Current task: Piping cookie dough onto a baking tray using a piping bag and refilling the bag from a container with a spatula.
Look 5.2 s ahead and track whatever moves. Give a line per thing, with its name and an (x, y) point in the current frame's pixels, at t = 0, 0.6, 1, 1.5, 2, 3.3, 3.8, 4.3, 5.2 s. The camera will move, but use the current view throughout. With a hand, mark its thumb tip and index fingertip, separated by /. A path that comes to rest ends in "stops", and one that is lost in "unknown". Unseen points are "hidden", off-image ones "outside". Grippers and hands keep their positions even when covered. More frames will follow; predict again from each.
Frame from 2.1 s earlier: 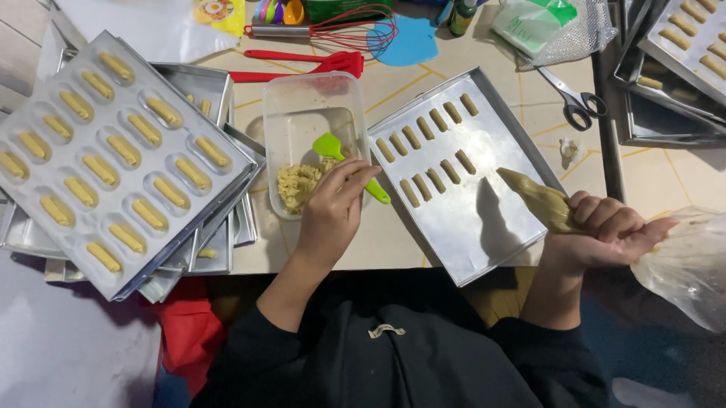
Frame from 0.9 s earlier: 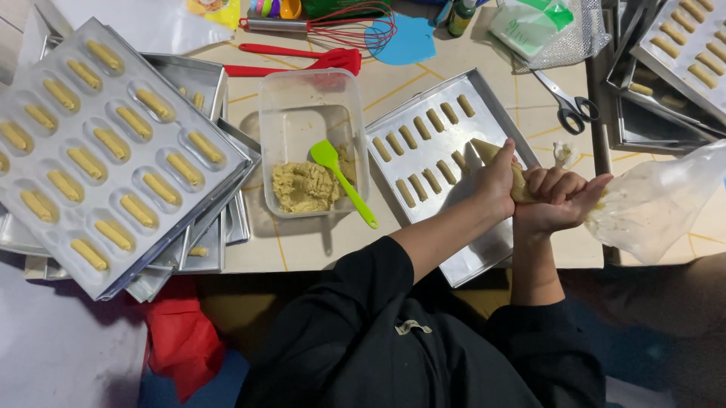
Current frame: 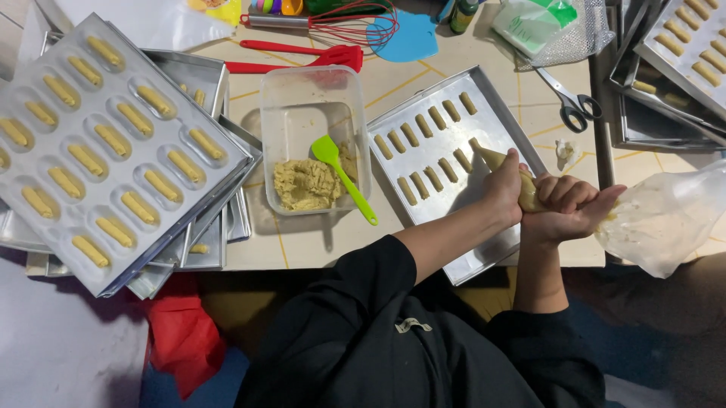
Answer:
clear piping bag filled with dough: (529, 194) (533, 207) (535, 210) (531, 207) (532, 208) (573, 217) (538, 200) (559, 191) (547, 168)
green silicone spatula: (345, 179) (345, 179) (345, 179) (345, 179) (329, 165) (380, 141) (323, 164) stops
left hand: (515, 152)/(520, 168) (519, 161)/(523, 184) (523, 165)/(527, 187) (536, 245)/(511, 254) (351, 208)/(373, 192) (396, 202)/(394, 180) (348, 194)/(362, 176) (436, 229)/(440, 209) (535, 129)/(538, 145)
right hand: (620, 193)/(566, 217) (626, 212)/(570, 233) (627, 218)/(573, 238) (625, 220)/(570, 238) (626, 222)/(569, 237) (689, 250)/(617, 257) (636, 208)/(577, 225) (672, 205)/(607, 220) (645, 162)/(589, 189)

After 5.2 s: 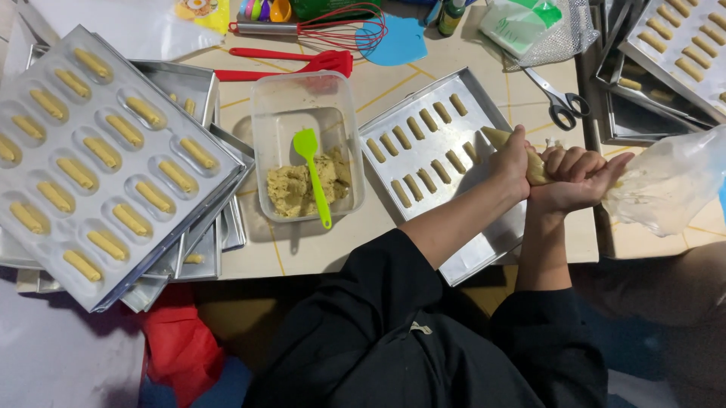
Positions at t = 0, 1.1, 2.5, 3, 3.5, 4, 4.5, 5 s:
clear piping bag filled with dough: (535, 169) (547, 188) (539, 193) (538, 192) (569, 209) (572, 226) (542, 226) (559, 227)
green silicone spatula: (314, 177) (314, 177) (317, 188) (497, 135) (503, 135) (416, 164) (334, 190) (334, 190)
left hand: (522, 130)/(525, 146) (531, 153)/(533, 166) (326, 235)/(318, 209) (512, 142)/(518, 124) (517, 141)/(522, 124) (420, 214)/(438, 197) (394, 259)/(381, 218) (449, 270)/(448, 262)
right hand: (630, 161)/(576, 188) (646, 188)/(591, 212) (636, 202)/(583, 218) (636, 199)/(582, 217) (681, 232)/(614, 241) (688, 251)/(622, 260) (627, 220)/(589, 246) (649, 226)/(607, 249)

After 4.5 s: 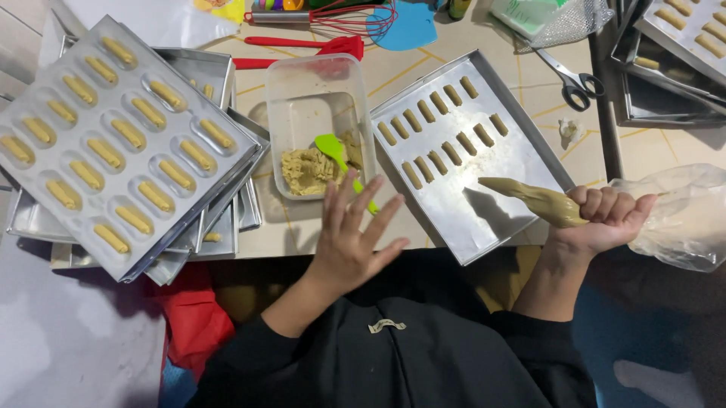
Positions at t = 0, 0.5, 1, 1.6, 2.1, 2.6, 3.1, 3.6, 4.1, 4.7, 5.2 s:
clear piping bag filled with dough: (561, 210) (579, 210) (526, 202) (479, 217) (479, 218) (476, 217) (482, 222) (484, 232) (475, 226) stops
green silicone spatula: (346, 172) (346, 172) (346, 172) (346, 172) (346, 172) (346, 172) (346, 172) (346, 172) (346, 172) (347, 166) (429, 187)
flat metal baking tray with piped dough strips: (468, 156) (473, 148) (460, 113) stops
left hand: (411, 239)/(399, 196) (466, 254)/(465, 245) (496, 201)/(509, 200) (497, 174)/(499, 199) (473, 166)/(475, 196) (466, 167)/(471, 195) (468, 174)/(474, 202) (472, 183)/(477, 211) (468, 193)/(484, 217) (370, 196)/(382, 188) (436, 194)/(444, 182)
right hand: (652, 201)/(612, 228) (676, 207)/(631, 231) (630, 201)/(577, 228) (563, 231)/(510, 246) (560, 220)/(510, 244) (556, 211)/(507, 240) (564, 218)/(511, 247) (569, 226)/(516, 255) (563, 229)/(512, 256) (561, 235)/(510, 259) (561, 236)/(509, 259)

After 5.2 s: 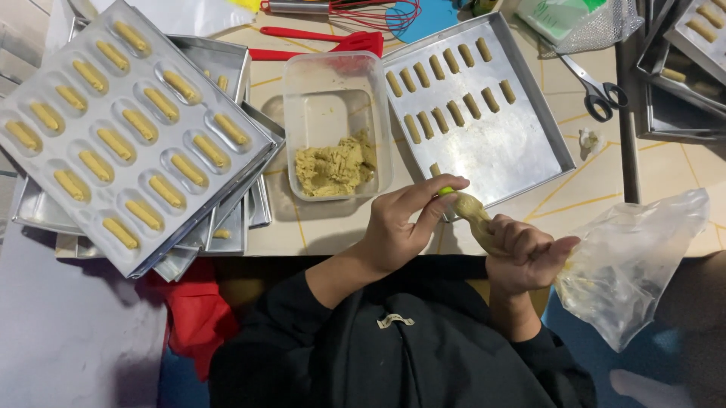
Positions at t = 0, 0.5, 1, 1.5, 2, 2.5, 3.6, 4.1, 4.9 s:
clear piping bag filled with dough: (484, 232) (507, 238) (515, 236) (515, 220) (502, 224) (496, 221) (502, 230) stops
green silicone spatula: (446, 190) (454, 192) (366, 166) (368, 172) stops
left hand: (452, 198)/(461, 187) (458, 199)/(469, 183) (370, 215)/(394, 203) (454, 289)/(438, 291) (515, 169)/(502, 201) (489, 164)/(489, 193) (492, 175)/(495, 201) (492, 182)/(494, 207) (413, 245)/(397, 225)
right hand: (575, 245)/(519, 266) (617, 270)/(548, 280) (632, 278)/(563, 279) (622, 252)/(556, 256) (593, 247)/(533, 258) (579, 228)/(529, 248) (593, 239)/(538, 259) (592, 242)/(539, 263) (591, 253)/(538, 269)

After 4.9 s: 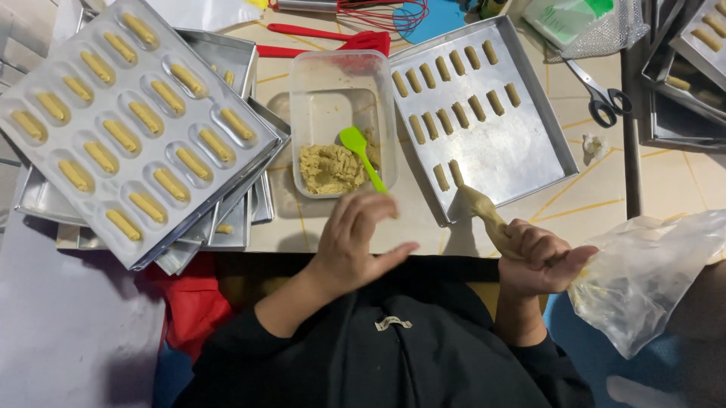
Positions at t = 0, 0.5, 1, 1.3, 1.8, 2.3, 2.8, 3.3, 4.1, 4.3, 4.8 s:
clear piping bag filled with dough: (499, 233) (502, 234) (512, 236) (523, 241) (536, 230) (531, 213) (515, 215) (510, 216) (513, 223) (514, 227) (516, 235)
green silicone spatula: (368, 167) (446, 203) (465, 184) (471, 188) (360, 167) (371, 171) stops
left hand: (414, 243)/(399, 222) (451, 230)/(460, 218) (468, 194)/(482, 180) (473, 198)/(487, 183) (365, 200)/(386, 185) (516, 198)/(522, 213) (526, 169)/(517, 200) (506, 166)/(508, 194) (503, 175)/(510, 202) (507, 179)/(511, 206) (512, 190)/(515, 218)
right hand: (592, 255)/(538, 270) (593, 257)/(533, 270) (614, 266)/(551, 275) (631, 278)/(564, 282) (645, 268)/(578, 270) (635, 248)/(565, 250) (600, 244)/(539, 257) (595, 228)/(538, 248) (599, 239)/(542, 255) (603, 244)/(544, 259) (606, 259)/(547, 274)

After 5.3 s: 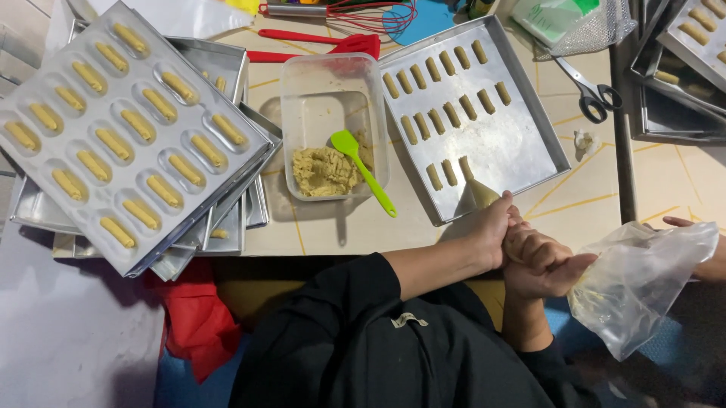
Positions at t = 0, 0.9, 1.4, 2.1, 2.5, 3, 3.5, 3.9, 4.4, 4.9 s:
clear piping bag filled with dough: (508, 237) (502, 237) (504, 236) (534, 246) (539, 246) (546, 227) (533, 210) (528, 214) (528, 215) (531, 223)
green silicone spatula: (363, 172) (359, 170) (479, 183) (481, 183) (455, 166) (340, 149) stops
left hand: (502, 192)/(505, 218) (363, 205)/(391, 194) (487, 191)/(503, 178) (491, 191)/(505, 180) (439, 205)/(480, 194) (409, 237)/(388, 172) (551, 161)/(536, 183) (519, 155)/(513, 186) (517, 157)/(515, 186) (523, 168)/(519, 194)
right hand: (595, 261)/(537, 276) (590, 267)/(536, 278) (591, 267)/(535, 278) (643, 297)/(572, 293) (650, 298)/(578, 292) (658, 274)/(584, 273) (634, 237)/(567, 250) (617, 225)/(559, 245) (615, 220)/(559, 242) (625, 234)/(566, 254)

